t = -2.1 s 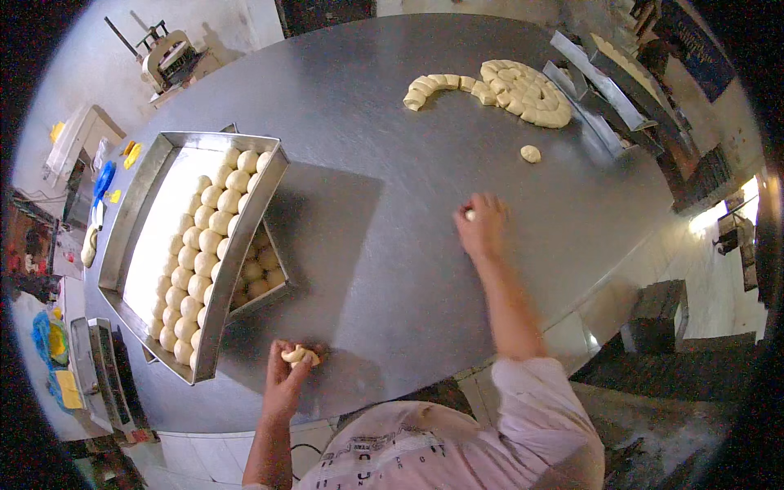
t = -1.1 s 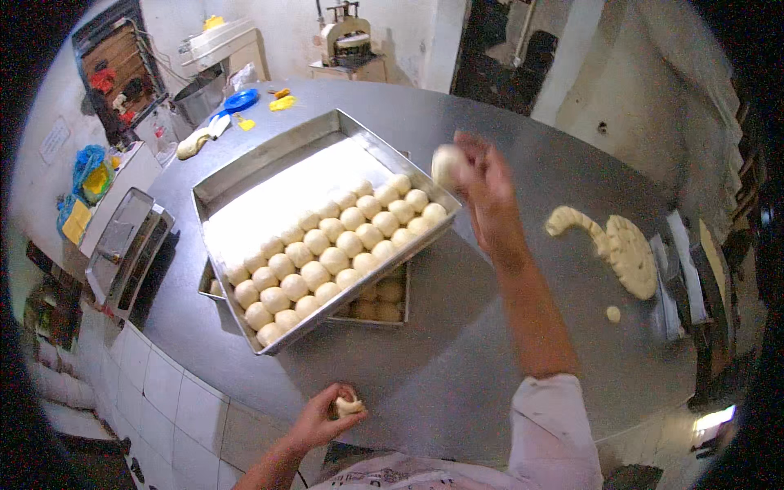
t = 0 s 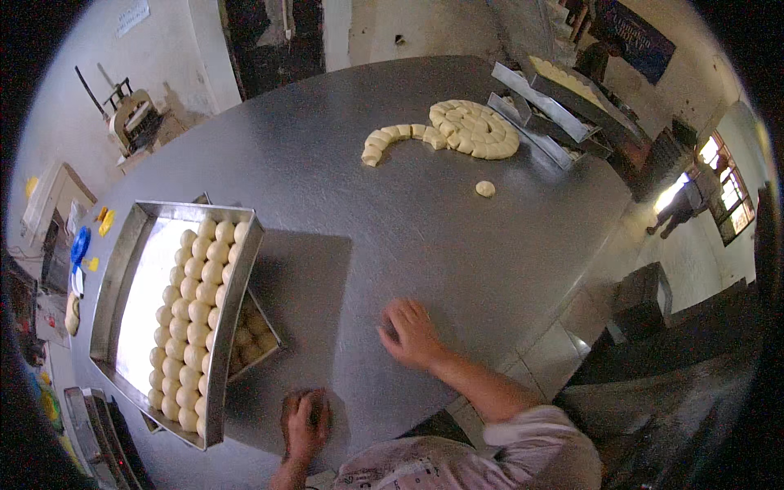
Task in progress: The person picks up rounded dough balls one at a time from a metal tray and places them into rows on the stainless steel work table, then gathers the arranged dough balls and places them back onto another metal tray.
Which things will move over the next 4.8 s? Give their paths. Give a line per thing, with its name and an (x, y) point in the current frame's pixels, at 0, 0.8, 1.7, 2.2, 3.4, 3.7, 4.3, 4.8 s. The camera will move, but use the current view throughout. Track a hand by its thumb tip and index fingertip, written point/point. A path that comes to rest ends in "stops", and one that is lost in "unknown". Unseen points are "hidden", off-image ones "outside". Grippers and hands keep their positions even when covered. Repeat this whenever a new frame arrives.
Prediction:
segmented dough strip: (392, 134) (392, 134) (392, 134) (392, 134) (313, 158) (342, 251) (355, 267) (366, 258)
small dough ball: (399, 328) (449, 265) (187, 211) hidden hidden hidden hidden hidden
left hand: (325, 407)/(319, 393) (325, 429)/(325, 414) (226, 257)/(213, 239) (211, 240)/(208, 230) (345, 318)/(314, 301) (343, 320)/(332, 307) (349, 320)/(332, 304) (342, 427)/(331, 401)
right hand: (390, 329)/(396, 311) (435, 268)/(442, 262) (188, 202)/(187, 188) (428, 240)/(430, 230) (360, 138)/(352, 129) (395, 215)/(391, 201) (444, 277)/(454, 257) (371, 377)/(359, 357)

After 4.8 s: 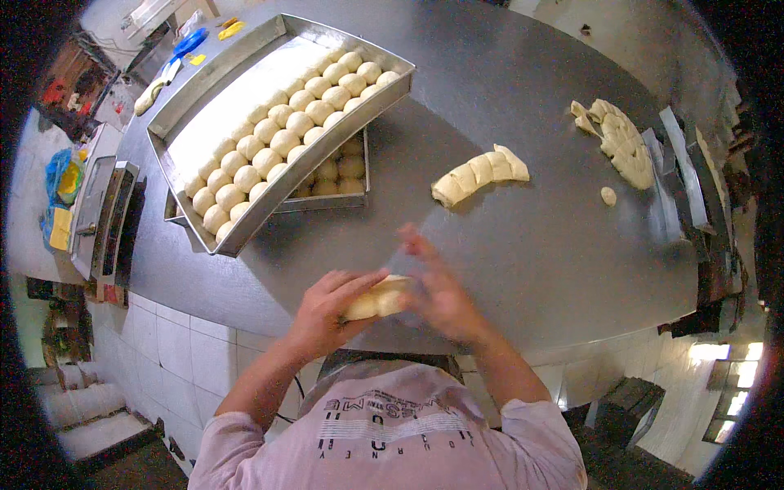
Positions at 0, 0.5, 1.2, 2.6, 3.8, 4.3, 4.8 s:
small dough ball: (393, 295) (490, 296) (537, 254) (183, 176) stops
small dough ball: hidden (345, 286) (342, 284) (288, 289) (561, 254) (543, 258) (213, 74)
small dough ball: hidden hidden hidden (278, 311) (345, 270) (324, 294) (269, 309)
left hand: (365, 311)/(374, 278) (350, 293)/(346, 277) (346, 309)/(334, 268) (289, 321)/(271, 294) (365, 278)/(358, 266) (347, 293)/(328, 290) (282, 301)/(274, 304)
right hand: (422, 280)/(422, 255) (492, 264)/(504, 242) (518, 238)/(528, 237) (242, 222)/(232, 202) (545, 244)/(552, 245) (541, 254)/(551, 243) (219, 63)/(225, 58)

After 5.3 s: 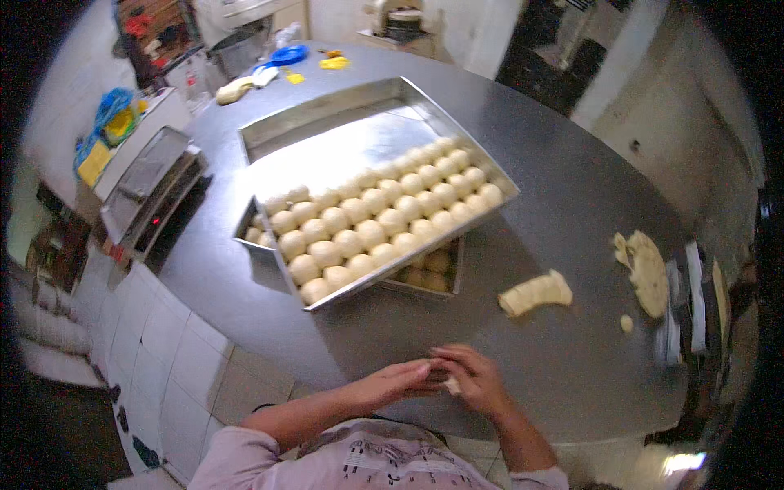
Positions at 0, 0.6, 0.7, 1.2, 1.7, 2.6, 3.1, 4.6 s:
segmented dough strip: (535, 293) (545, 292) (542, 292) (543, 293) (543, 293) (543, 293) (556, 294) (544, 291)
small dough ball: (451, 385) (567, 378) (568, 353) (568, 369) (569, 288) (320, 181) stops
small dough ball: hidden hidden hidden (386, 356) (340, 364) (533, 401) (569, 360) (338, 172)
left hand: (421, 371)/(443, 367) (518, 312)/(522, 279) (507, 321)/(513, 293) (408, 363)/(399, 351) (350, 374)/(345, 362) (470, 354)/(469, 343) (510, 316)/(524, 290) (339, 357)/(341, 358)
right hand: (448, 366)/(443, 349) (557, 367)/(565, 366) (560, 350)/(566, 352) (567, 355)/(573, 353) (581, 290)/(572, 275) (532, 388)/(539, 374) (557, 354)/(566, 354) (350, 164)/(355, 158)

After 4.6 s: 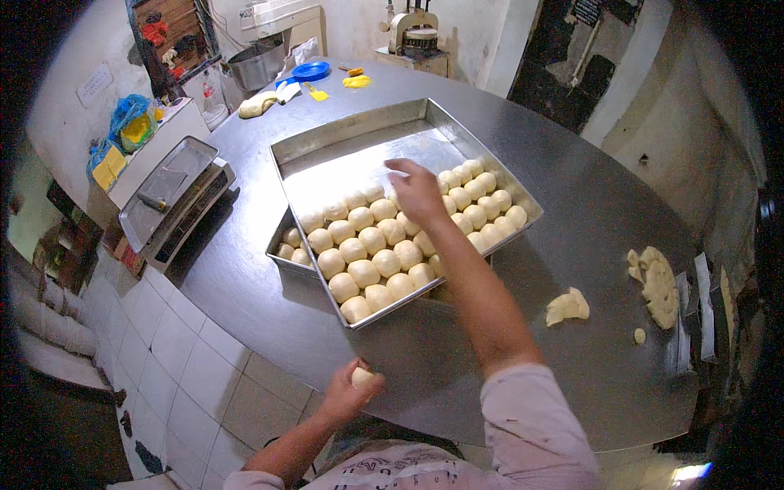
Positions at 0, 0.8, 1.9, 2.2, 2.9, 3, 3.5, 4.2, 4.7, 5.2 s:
segmented dough strip: (567, 306) (583, 305) (576, 306) (576, 306) (576, 306) (576, 306) (579, 311) (420, 370) (394, 371) hidden
small dough ball: (363, 377) (544, 397) (606, 385) (537, 164) (393, 179) stops
small dough ball: hidden hidden (407, 381) (375, 388) (567, 405) (580, 403) (597, 365) (597, 306) (413, 176) (413, 176)
left hand: (373, 373)/(373, 374) (551, 315)/(561, 286) (423, 396)/(413, 383) (402, 391)/(386, 391) (507, 366)/(509, 363) (527, 338)/(525, 327) (563, 318)/(564, 304) (412, 387)/(408, 367) (395, 394)/(394, 371) (472, 371)/(469, 367)
right hand: (388, 185)/(391, 179) (551, 385)/(562, 379) (601, 373)/(606, 369) (556, 168)/(556, 155) (558, 400)/(564, 387) (580, 393)/(596, 380) (592, 365)/(598, 365) (604, 311)/(601, 296) (441, 178)/(437, 171) (552, 406)/(561, 388)

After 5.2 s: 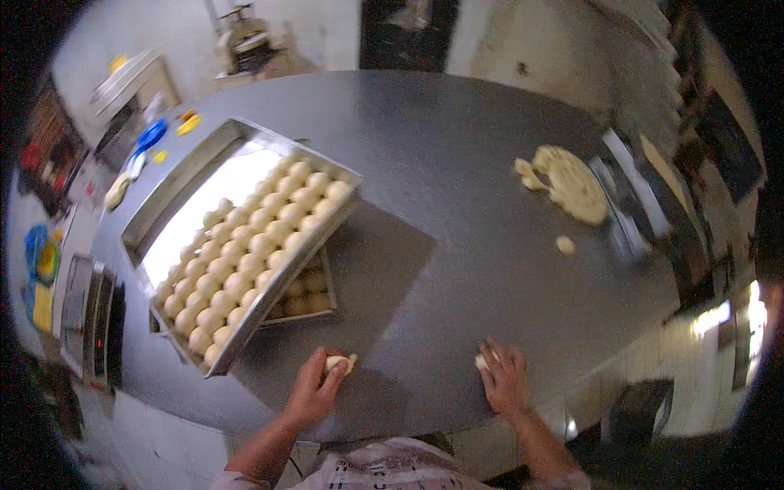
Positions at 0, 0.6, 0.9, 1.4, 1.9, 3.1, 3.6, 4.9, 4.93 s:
small dough ball: (484, 363) (470, 298) (505, 283) (532, 309) (245, 190) hidden hidden hidden hidden
small dough ball: (338, 364) (382, 374) (356, 378) (302, 390) (210, 357) (469, 294) (528, 296) hidden hidden
left hand: (352, 371)/(348, 367) (384, 385)/(377, 368) (381, 378)/(364, 379) (318, 401)/(300, 391) (174, 356)/(195, 347) (222, 261)/(214, 234) (311, 383)/(310, 367) (401, 357)/(403, 337) (410, 354)/(413, 333)
right hand: (480, 363)/(481, 341) (468, 299)/(478, 295) (496, 284)/(503, 280) (515, 307)/(519, 291) (238, 165)/(245, 160) (457, 301)/(469, 297) (510, 290)/(519, 289) (494, 186)/(508, 175) (504, 188)/(519, 176)

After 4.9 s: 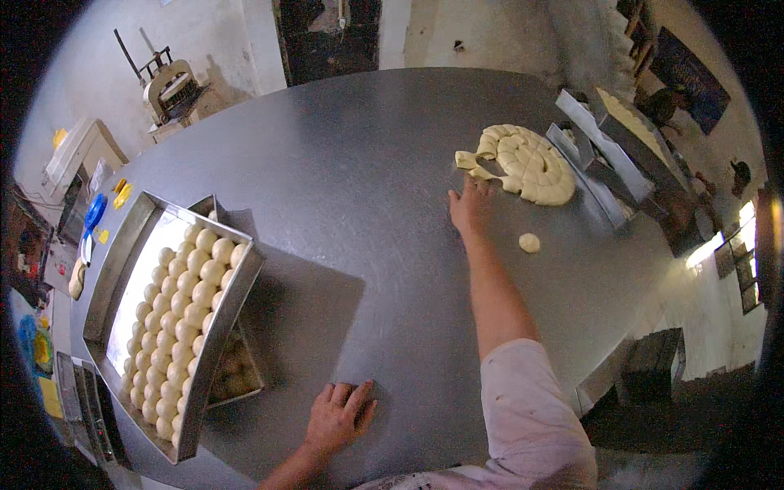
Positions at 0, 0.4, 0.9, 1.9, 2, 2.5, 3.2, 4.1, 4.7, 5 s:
small dough ball: (466, 159) (467, 162) (360, 416) (396, 315) (359, 344) (383, 323) (128, 279) hidden hidden hidden
small dough ball: (479, 173) (481, 172) (325, 423) (282, 467) (298, 468) outside (231, 484) (419, 320) (459, 302) (449, 319)
left hand: (371, 405)/(368, 385) (375, 400)/(370, 378) (344, 407)/(349, 389) (318, 455)/(298, 457) (325, 469)/(309, 463) (249, 486)/(232, 486) (250, 481)/(255, 465) (320, 436)/(315, 419) (201, 397)/(198, 383) (170, 254)/(169, 244)
right hand: (452, 191)/(467, 172) (465, 170)/(471, 161) (381, 412)/(364, 387) (391, 299)/(399, 292) (356, 337)/(362, 331) (403, 306)/(400, 292) (180, 319)/(177, 308) (409, 307)/(418, 300) (453, 291)/(461, 281) (464, 307)/(468, 293)

